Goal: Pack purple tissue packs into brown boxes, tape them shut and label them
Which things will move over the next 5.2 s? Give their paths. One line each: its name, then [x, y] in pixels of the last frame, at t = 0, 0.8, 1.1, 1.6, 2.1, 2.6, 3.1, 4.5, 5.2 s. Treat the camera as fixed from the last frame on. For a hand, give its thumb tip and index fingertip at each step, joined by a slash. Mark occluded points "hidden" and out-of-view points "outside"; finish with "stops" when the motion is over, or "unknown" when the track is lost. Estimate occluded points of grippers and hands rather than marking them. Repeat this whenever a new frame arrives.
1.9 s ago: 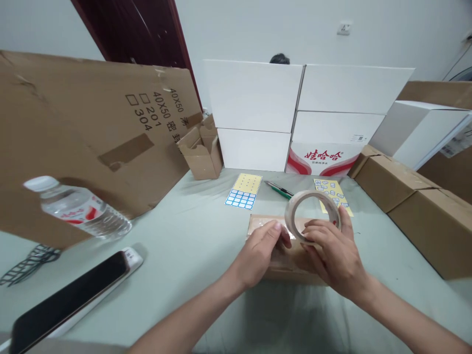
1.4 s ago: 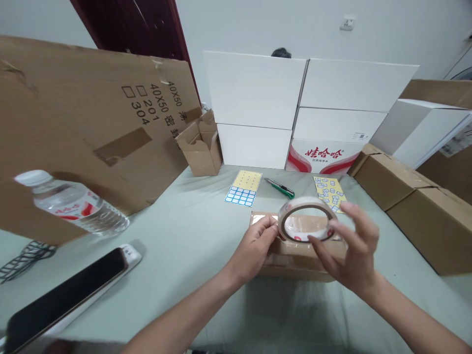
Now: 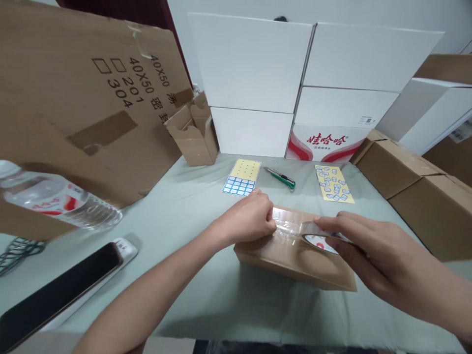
closed brown cardboard box: [295, 251] [305, 258] [297, 234] [300, 233] [298, 233] [292, 246] stops
clear tape roll: [330, 240] [311, 236] [318, 213] [330, 212] [331, 218] [336, 221] [333, 217] [326, 226] [274, 195]
green utility knife: [280, 177] [280, 177] [280, 177] [280, 177] [280, 177] [280, 177] [310, 178] [328, 197] [317, 202]
left hand: [267, 221]/[265, 227] [277, 276]/[283, 233] [290, 264]/[284, 221] [281, 268]/[291, 219] [281, 266]/[304, 227] [315, 221]/[331, 205] [322, 217]/[323, 196] [309, 218]/[321, 204] [273, 183]/[269, 183]
right hand: [333, 240]/[313, 234] [305, 226]/[293, 225] [331, 217]/[318, 194] [334, 210]/[317, 196] [340, 225]/[324, 202] [293, 173]/[293, 169] [313, 187]/[307, 180] [337, 197]/[319, 198] [316, 213]/[320, 214]

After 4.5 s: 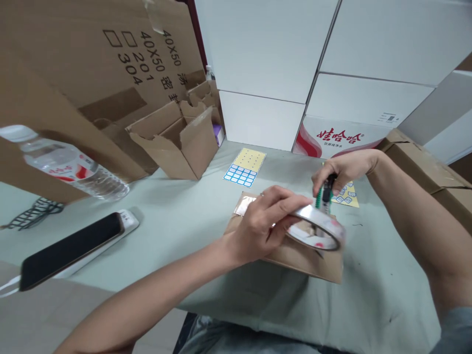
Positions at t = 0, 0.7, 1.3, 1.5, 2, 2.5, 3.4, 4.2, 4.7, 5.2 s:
clear tape roll: [314, 227] [274, 189] [267, 171] stops
green utility knife: [324, 197] [317, 201] [307, 188] [311, 191] [327, 191] stops
yellow sheet with a grid of blank labels: [245, 167] [245, 167] [245, 167] [245, 164] [263, 152] [310, 172] [322, 169] [300, 185] [286, 196] [274, 199]
yellow sheet with scattered written labels: [345, 194] [345, 194] [345, 194] [345, 194] [339, 181] [336, 183] [396, 164] [332, 174] [309, 183] [306, 187]
left hand: [296, 216]/[312, 203] [274, 176]/[271, 175] [263, 197]/[261, 193] [259, 185]/[256, 179] [261, 161]/[258, 159] [308, 174]/[307, 176] [307, 172]/[305, 176] unknown
right hand: [336, 199]/[317, 198] [315, 213]/[319, 214] [306, 209]/[301, 217] [314, 205]/[309, 210] [321, 196]/[326, 192] [346, 192]/[353, 192] [381, 187]/[382, 189] [337, 184]/[332, 184] [317, 195]/[317, 193] [314, 196]/[315, 196]

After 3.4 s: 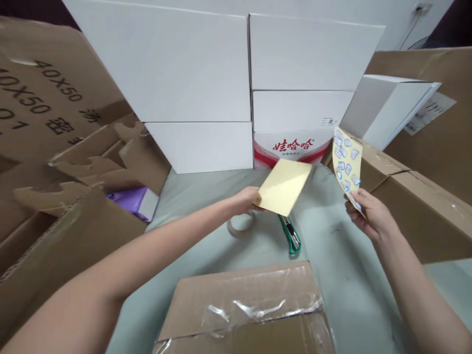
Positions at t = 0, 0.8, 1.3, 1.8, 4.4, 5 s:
closed brown cardboard box: [247, 315] [247, 315] [247, 315] [247, 315] [273, 323] outside
yellow sheet with a grid of blank labels: [284, 187] [267, 212] [256, 229] [244, 237] [260, 228] [260, 228]
yellow sheet with scattered written labels: [347, 167] [297, 187] [277, 205] [275, 212] [173, 284] [186, 278]
right hand: [343, 193]/[344, 193] [304, 195]/[300, 196] [287, 216]/[287, 213] [284, 220]/[286, 217] outside/[310, 274] unknown

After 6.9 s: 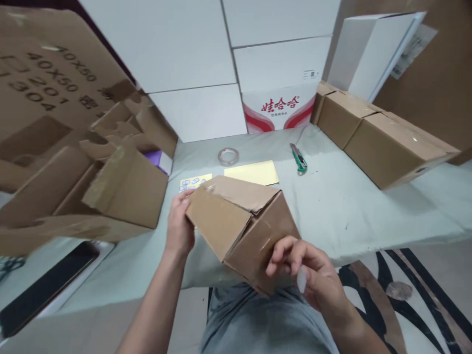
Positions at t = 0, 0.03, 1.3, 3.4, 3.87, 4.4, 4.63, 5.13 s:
closed brown cardboard box: [242, 228] [243, 230] [262, 213] [449, 181] [359, 161] stops
left hand: [190, 199]/[195, 192] [192, 196]/[198, 191] [210, 177]/[213, 174] [214, 233]/[205, 216] [200, 242]/[210, 234] [214, 241]/[210, 223] [210, 248]/[209, 227] [206, 256]/[205, 232]
right hand: [299, 263]/[292, 269] [296, 269]/[290, 275] [245, 237]/[245, 231] outside unknown

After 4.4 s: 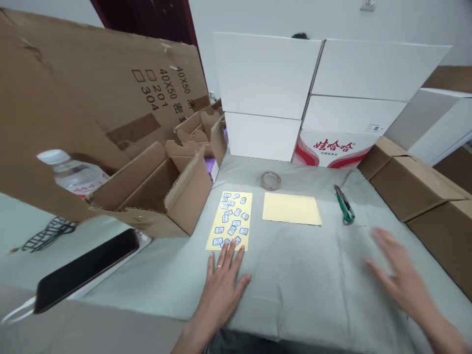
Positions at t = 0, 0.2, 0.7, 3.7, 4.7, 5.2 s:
yellow sheet with a grid of blank labels: [291, 208] [289, 209] [285, 204] [289, 200] [263, 195] [263, 195]
left hand: [244, 271]/[244, 248] [239, 277]/[242, 253] [232, 286]/[240, 258] [229, 285]/[239, 260] [234, 300]/[241, 262] [217, 294]/[229, 264]
right hand: [345, 255]/[345, 230] [296, 231]/[293, 214] [287, 212]/[288, 200] [319, 216]/[309, 211] [171, 176]/[192, 194] unknown

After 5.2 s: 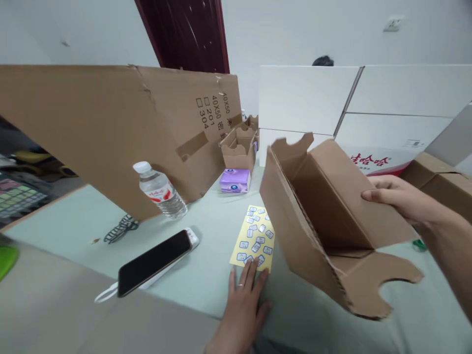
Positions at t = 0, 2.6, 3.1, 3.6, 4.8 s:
open brown box with notched flaps: hidden [359, 242] [348, 240] [350, 241] [355, 242]
purple tissue pack: [235, 180] [387, 241] [353, 251] stops
left hand: [260, 298]/[268, 270] [292, 238]/[298, 223] [297, 237]/[302, 236] [299, 237]/[300, 241] [304, 228]/[303, 231]

